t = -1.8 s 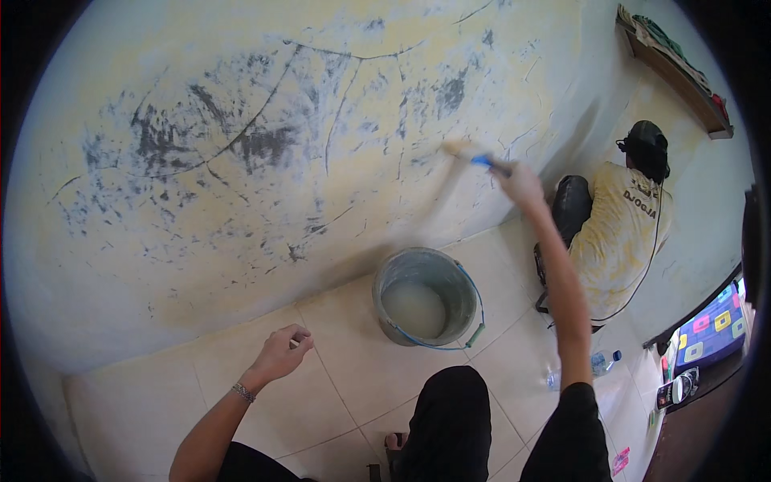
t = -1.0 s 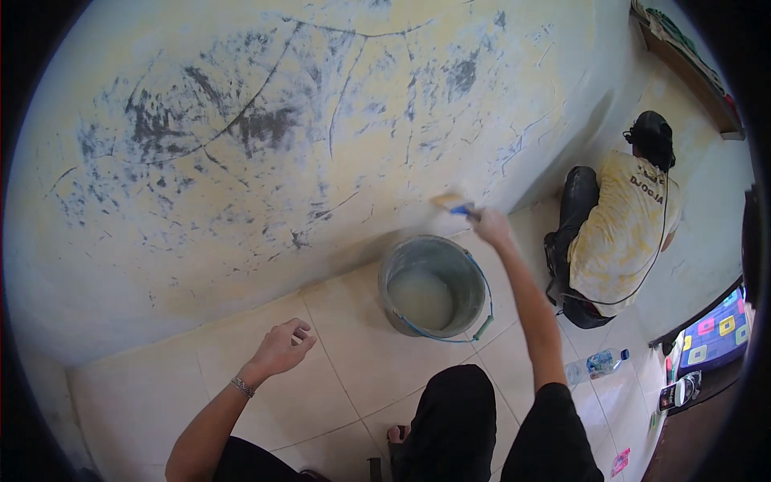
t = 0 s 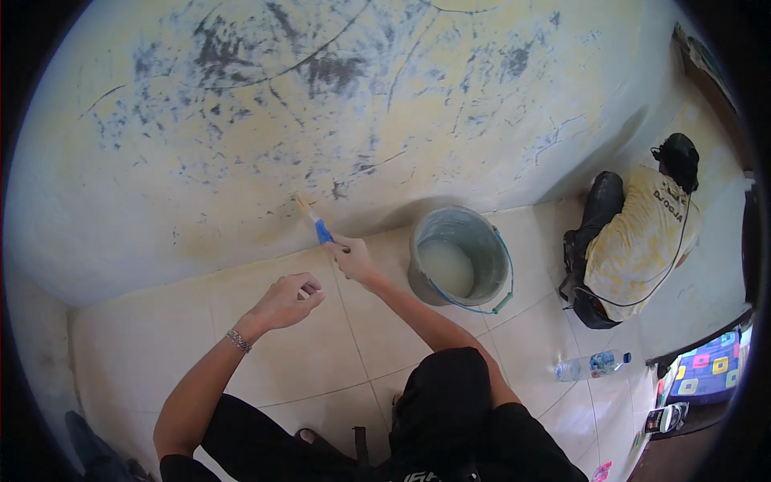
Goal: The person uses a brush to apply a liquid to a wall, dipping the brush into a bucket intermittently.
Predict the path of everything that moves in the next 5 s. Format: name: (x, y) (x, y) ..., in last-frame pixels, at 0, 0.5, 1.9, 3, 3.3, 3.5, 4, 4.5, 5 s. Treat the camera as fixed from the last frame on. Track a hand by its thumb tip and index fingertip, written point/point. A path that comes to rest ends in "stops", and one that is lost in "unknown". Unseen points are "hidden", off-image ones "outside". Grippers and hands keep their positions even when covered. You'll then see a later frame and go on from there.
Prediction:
wide paintbrush with blue handle: (320, 227) (430, 187) (198, 256) (128, 251) (160, 250) (196, 265) (105, 179) (187, 237) (179, 235)
left hand: (320, 295)/(316, 290) (310, 305)/(305, 299) (225, 263)/(217, 268) (136, 258)/(129, 256) (165, 263)/(151, 252) (192, 281)/(188, 271) (113, 200)/(98, 184) (181, 252)/(175, 237) (180, 256)/(172, 234)
right hand: (334, 242)/(332, 238) (426, 202)/(432, 196) (297, 248)/(304, 239) (348, 244)/(343, 234) (343, 246)/(336, 237) (337, 248)/(331, 240) (342, 247)/(336, 236) (336, 254)/(331, 244) (338, 248)/(332, 238)

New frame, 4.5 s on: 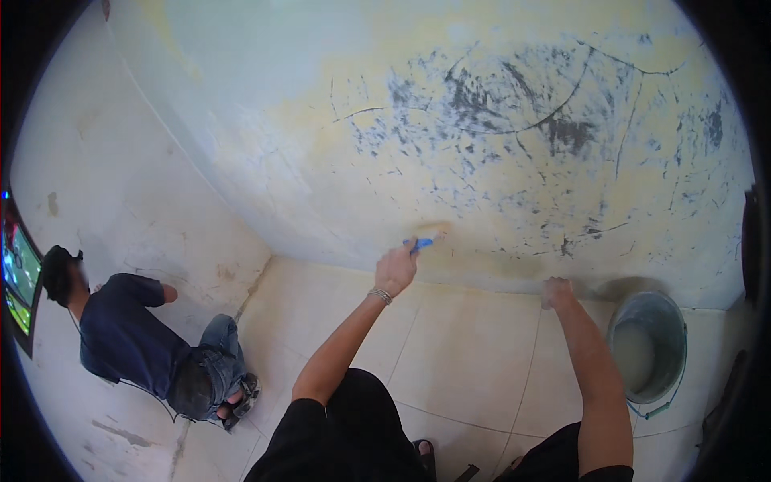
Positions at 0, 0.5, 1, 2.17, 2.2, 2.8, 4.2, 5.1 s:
wide paintbrush with blue handle: (425, 242) (419, 239) (369, 156) (428, 174) (426, 158) (439, 189) (485, 245) (500, 266)
left hand: (416, 253)/(414, 239) (414, 255)/(412, 235) (363, 174)/(356, 155) (421, 196)/(418, 184) (419, 177)/(415, 163) (440, 210)/(430, 182) (480, 256)/(477, 232) (463, 302)/(458, 291)
right hand: (548, 306)/(547, 295) (552, 301)/(550, 290) (552, 300)/(551, 288) (551, 297)/(551, 289) (554, 299)/(553, 291) (549, 301)/(549, 294) (522, 313)/(529, 299) (515, 278)/(524, 277)

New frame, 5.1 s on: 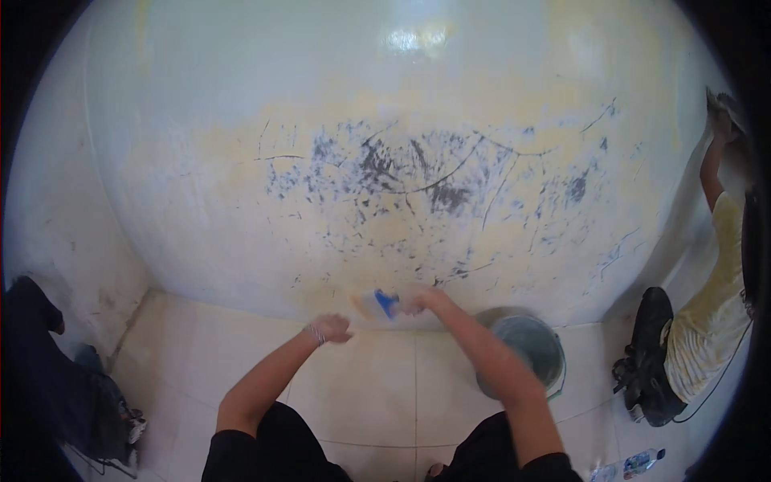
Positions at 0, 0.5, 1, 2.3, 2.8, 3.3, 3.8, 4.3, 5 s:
wide paintbrush with blue handle: (383, 302) (413, 312) (413, 255) (443, 292) (548, 331) (487, 331) (405, 313) (413, 317) (430, 320)
left hand: (350, 335)/(344, 326) (331, 375)/(331, 367) (340, 372)/(341, 364) (384, 431)/(391, 430) (467, 466)/(479, 468) (458, 458)/(480, 459) (432, 411)/(441, 400) (383, 408)/(390, 401) (382, 405)/(389, 393)
right hand: (396, 311)/(405, 311) (432, 321)/(434, 318) (400, 281)/(419, 279) (438, 296)/(440, 292) (490, 376)/(494, 369) (457, 371)/(463, 361) (417, 319)/(421, 306) (427, 321)/(431, 307) (441, 327)/(446, 309)

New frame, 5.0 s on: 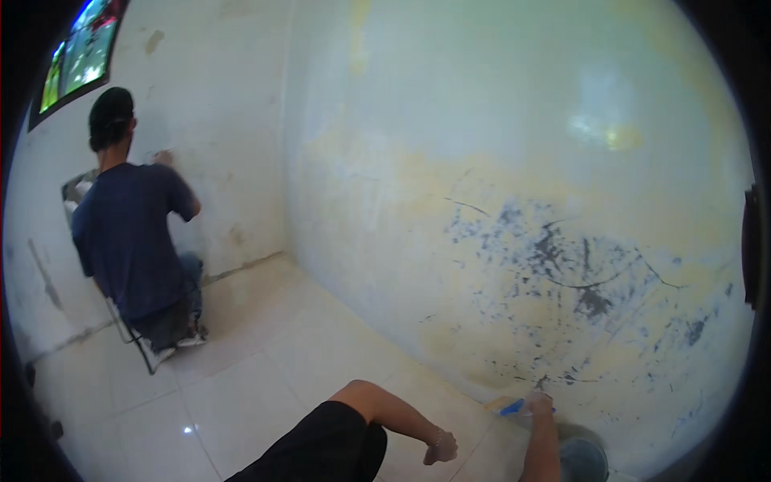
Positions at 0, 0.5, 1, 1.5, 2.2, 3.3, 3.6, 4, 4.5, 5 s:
wide paintbrush with blue handle: (512, 407) (492, 400) (498, 389) (502, 380) (506, 386) (516, 397) (518, 398) (522, 399) (515, 396) (506, 408)
left hand: (425, 458)/(438, 452) (422, 451)/(432, 451) (410, 453)/(421, 450) (410, 454)/(422, 451) (420, 451)/(428, 452) (413, 453)/(424, 450) (424, 451)/(440, 446) (418, 454)/(427, 452) (424, 452)/(431, 448) (450, 443)/(458, 441)
right hand: (517, 418)/(531, 404) (497, 411)/(513, 405) (514, 394)/(517, 389) (517, 390)/(521, 382) (522, 394)/(527, 388) (528, 407)/(530, 397) (524, 409)/(532, 401) (531, 411)/(538, 400) (528, 403)/(529, 405) (521, 409)/(524, 408)

